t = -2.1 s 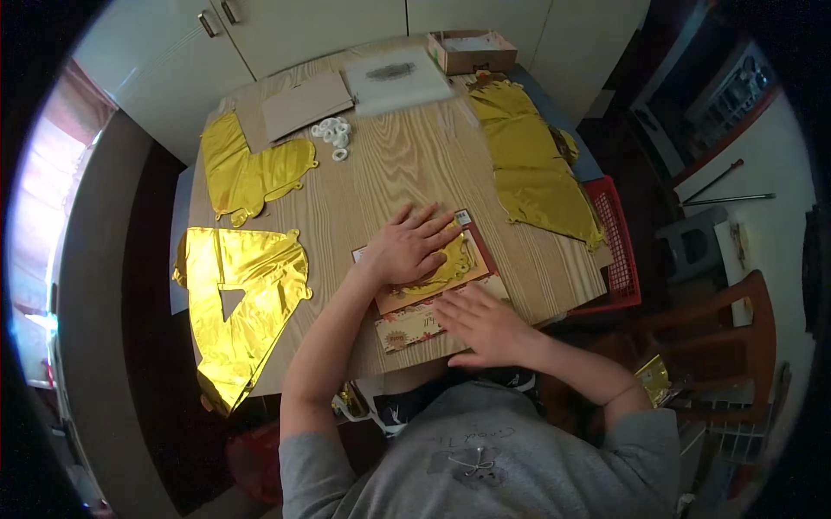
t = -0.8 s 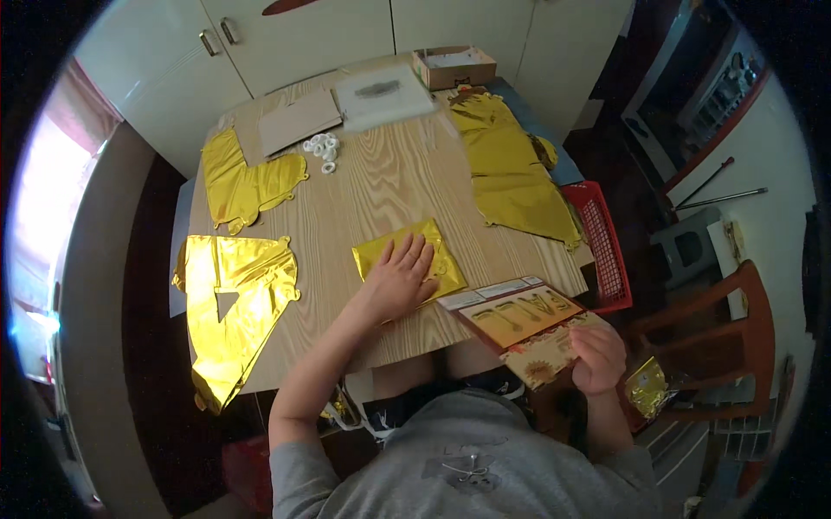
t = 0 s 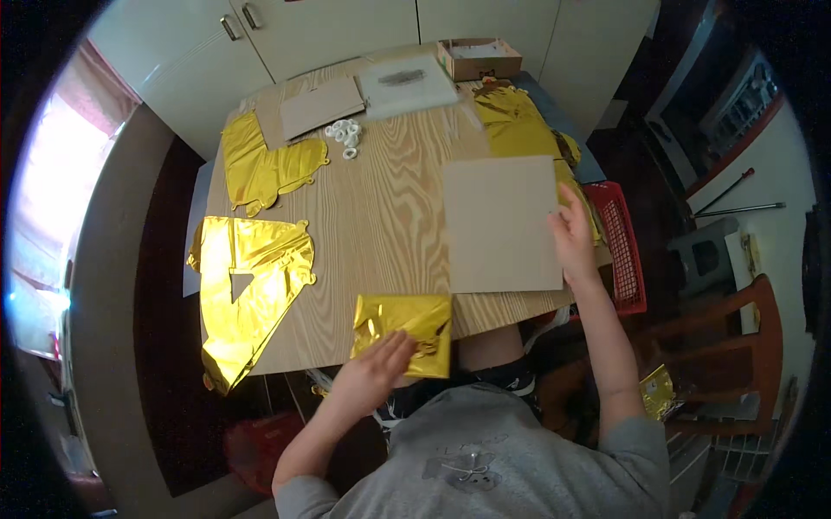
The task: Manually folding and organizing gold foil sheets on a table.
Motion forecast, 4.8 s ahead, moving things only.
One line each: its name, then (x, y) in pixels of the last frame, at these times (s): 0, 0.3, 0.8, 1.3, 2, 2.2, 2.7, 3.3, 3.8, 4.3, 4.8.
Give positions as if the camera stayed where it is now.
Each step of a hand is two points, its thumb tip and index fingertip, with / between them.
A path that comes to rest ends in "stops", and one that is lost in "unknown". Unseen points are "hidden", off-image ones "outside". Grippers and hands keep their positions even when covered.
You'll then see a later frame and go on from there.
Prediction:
folded gold foil balloon: (403, 335) (349, 297) (411, 279) (421, 273) (427, 274) (428, 274) (430, 275) (405, 310) (398, 314) (405, 317) (406, 332)
printed cardboard backing card: (503, 224) (443, 268) (436, 279) (436, 279) (436, 279) (436, 279) (436, 279) (419, 310) (412, 318) (418, 320) (415, 327)
left hand: (397, 367)/(406, 336) (325, 313)/(334, 298) (384, 279)/(396, 279) (402, 268)/(407, 266) (420, 304)/(399, 239) (416, 318)/(396, 238) (404, 330)/(399, 240) (378, 374)/(374, 369) (380, 355)/(388, 354) (395, 356)/(398, 365) (400, 375)/(405, 376)
right hand: (550, 213)/(554, 188) (480, 254)/(475, 228) (451, 285)/(447, 240) (457, 309)/(443, 231) (457, 310)/(446, 231) (460, 312)/(447, 232) (465, 318)/(446, 233) (460, 335)/(414, 261) (450, 338)/(409, 261) (427, 271)/(421, 231) (413, 150)/(408, 131)

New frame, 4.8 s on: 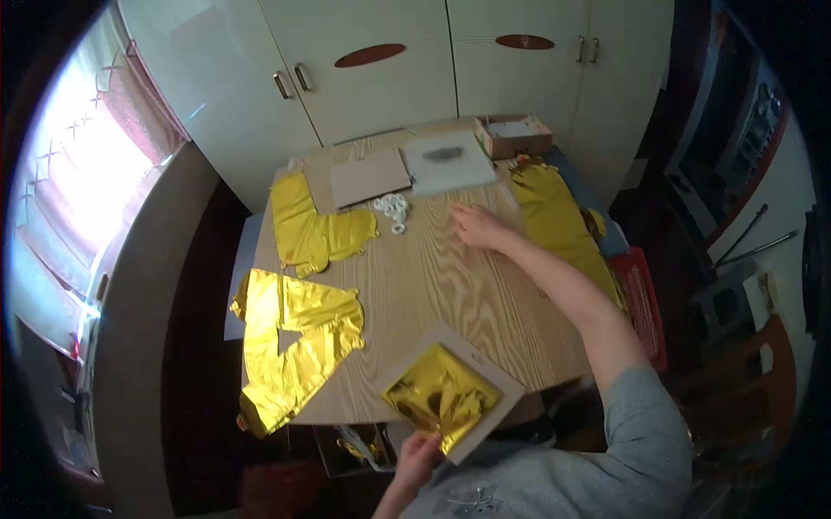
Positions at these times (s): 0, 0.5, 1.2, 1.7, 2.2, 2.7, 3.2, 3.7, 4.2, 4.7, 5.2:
folded gold foil balloon: (443, 396) (430, 394) (382, 405) (380, 402) (383, 396) (372, 399) (390, 393) (425, 396) (423, 392) (423, 389) (433, 394)
printed cardboard backing card: (453, 392) (438, 383) (386, 399) (385, 396) (387, 390) (381, 391) (397, 387) (434, 388) (431, 386) (439, 384) (442, 388)
clear plastic bag with warning text: hidden (448, 161) (467, 285) (472, 293) (474, 298) (477, 298) (477, 299) (467, 299) (453, 308) (446, 338) (450, 347)
left hand: (435, 435)/(440, 436) (424, 436)/(429, 430) (390, 446)/(391, 433) (398, 435)/(403, 429) (401, 428)/(406, 423) (392, 432)/(397, 424) (406, 428)/(411, 419) (433, 434)/(439, 425) (431, 428)/(439, 422) (440, 424)/(447, 421) (428, 435)/(435, 437)
right hand: (455, 227)/(450, 208) (449, 192)/(449, 190) (441, 339)/(452, 327) (473, 339)/(472, 323) (468, 344)/(468, 333) (468, 340)/(465, 335) (464, 342)/(465, 337) (452, 342)/(454, 336) (453, 357)/(454, 353) (448, 384)/(448, 381) (453, 396)/(453, 392)

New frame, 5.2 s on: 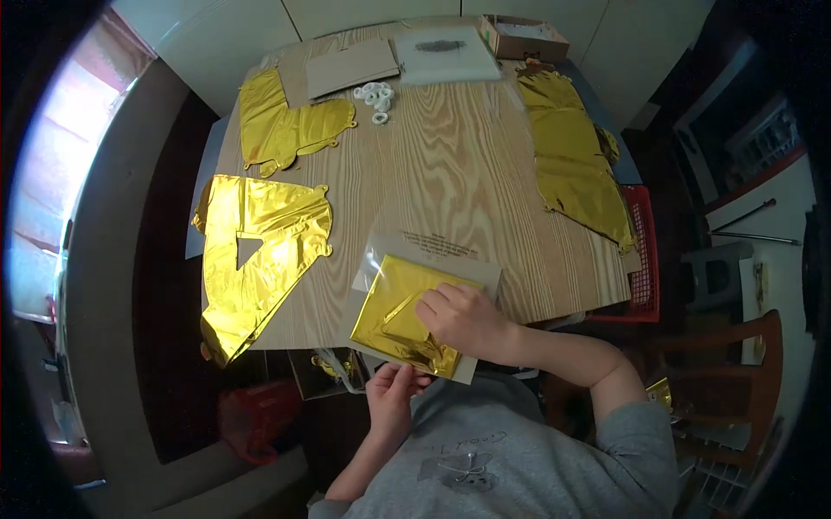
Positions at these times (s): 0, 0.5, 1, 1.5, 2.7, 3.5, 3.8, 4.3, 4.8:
folded gold foil balloon: (410, 314) (417, 310) (418, 311) (420, 297) (427, 278) (437, 257) (433, 246) (430, 233) (416, 217)
printed cardboard backing card: (422, 309) (421, 304) (422, 306) (424, 293) (431, 275) (441, 255) (437, 245) (436, 232) (420, 214)
clear plastic bag with warning text: (434, 259) (423, 271) (422, 281) (419, 286) (428, 275) (436, 258) (432, 247) (429, 234) (416, 220)
left hand: (404, 364)/(412, 367) (417, 360)/(418, 353) (420, 366)/(423, 361) (420, 348)/(428, 355) (423, 346)/(432, 352) (412, 345)/(407, 345) (415, 298)/(418, 282) (419, 283)/(422, 261) (406, 268)/(408, 249)
right hand: (435, 319)/(434, 315) (435, 340)/(433, 330) (437, 345)/(438, 339) (436, 360)/(424, 337) (446, 331)/(435, 310) (476, 307)/(466, 292) (475, 293)/(469, 282) (474, 278)/(465, 267) (402, 141)/(395, 135)

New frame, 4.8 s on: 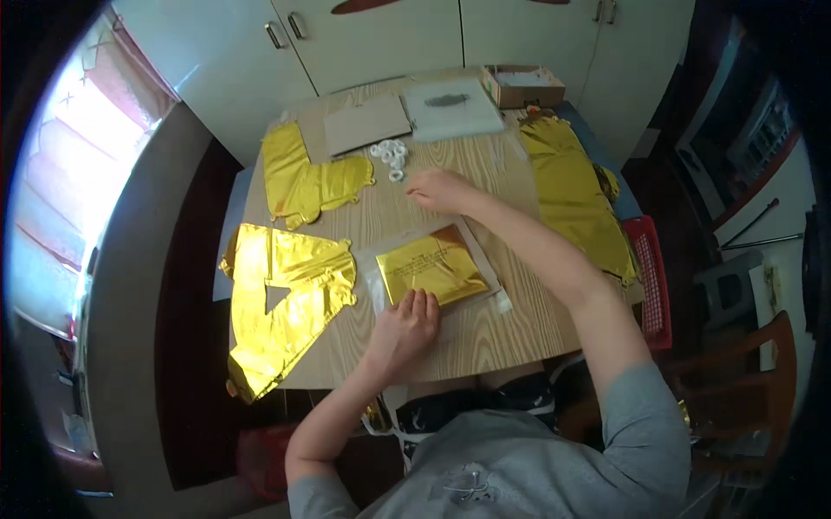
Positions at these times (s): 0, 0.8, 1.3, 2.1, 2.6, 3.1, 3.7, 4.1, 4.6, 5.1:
folded gold foil balloon: (431, 269) (423, 257) stops
small white ribbon roll: (396, 175) (446, 314) hidden hidden hidden hidden hidden hidden hidden hidden
left hand: (424, 315)/(425, 298) (411, 295)/(411, 293) (413, 296)/(412, 294) (412, 296)/(412, 294) (413, 295)/(413, 290) (416, 296)/(415, 291) (421, 299)/(419, 284) (431, 306)/(424, 284) (420, 301)/(422, 280) (420, 298)/(423, 277)
right hand: (415, 197)/(409, 192) (461, 330)/(455, 322) (433, 327)/(431, 305) (428, 343)/(428, 302) (429, 349)/(429, 304) (430, 344)/(435, 302) (430, 350)/(433, 303) (449, 347)/(452, 301) (429, 347)/(439, 296) (423, 332)/(431, 289)

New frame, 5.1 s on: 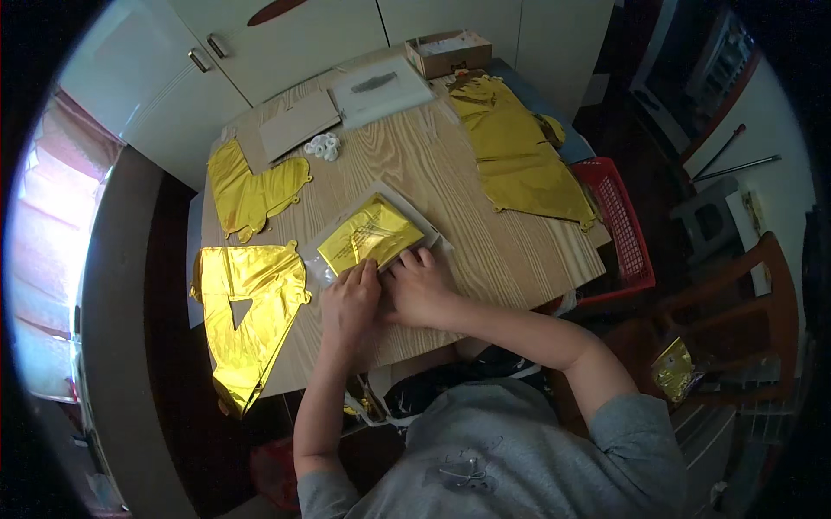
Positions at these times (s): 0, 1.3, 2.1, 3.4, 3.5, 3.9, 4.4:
left hand: (371, 282)/(370, 261) (412, 253)/(384, 210) (417, 256)/(381, 213) (412, 278)/(404, 256) (414, 276)/(406, 257) (411, 264)/(406, 234) (418, 268)/(399, 224)
right hand: (384, 315)/(384, 270) (443, 271)/(434, 245) (443, 134)/(451, 130) (447, 300)/(446, 289) (447, 291)/(447, 279) (447, 269)/(446, 244) (446, 272)/(434, 247)

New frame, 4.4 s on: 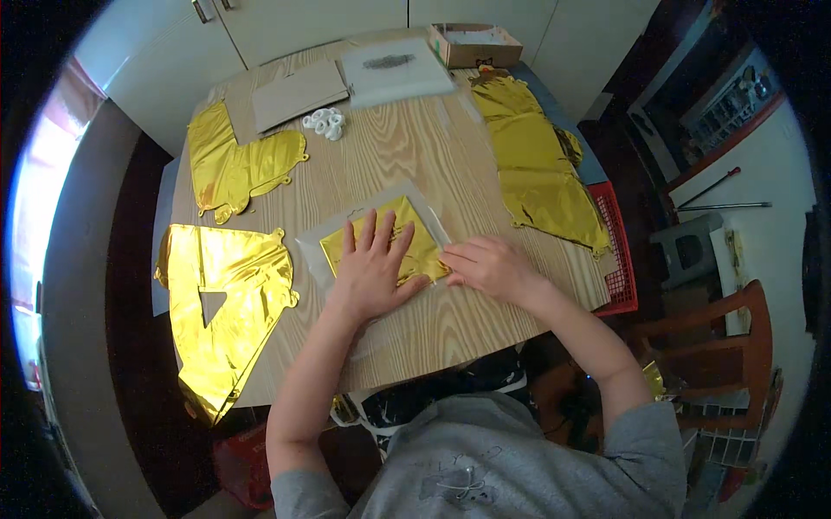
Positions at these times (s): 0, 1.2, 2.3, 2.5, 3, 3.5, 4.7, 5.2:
folded gold foil balloon: (384, 249) (398, 262) (398, 262) (398, 263) (408, 290) (414, 305) (426, 306) (431, 309)
printed cardboard backing card: (391, 247) (402, 259) (403, 259) (403, 259) (413, 287) (418, 303) (429, 305) (434, 308)
clear plastic bag with warning text: (384, 250) (396, 263) (395, 267) (396, 265) (407, 291) (414, 309) (422, 307) (427, 309)
right hand: (454, 284)/(445, 256) (457, 331)/(450, 310) (365, 353)/(364, 343) (379, 359)/(380, 352) (530, 311)/(521, 317) (551, 341)/(557, 329) (502, 350)/(509, 337) (504, 349)/(513, 338)

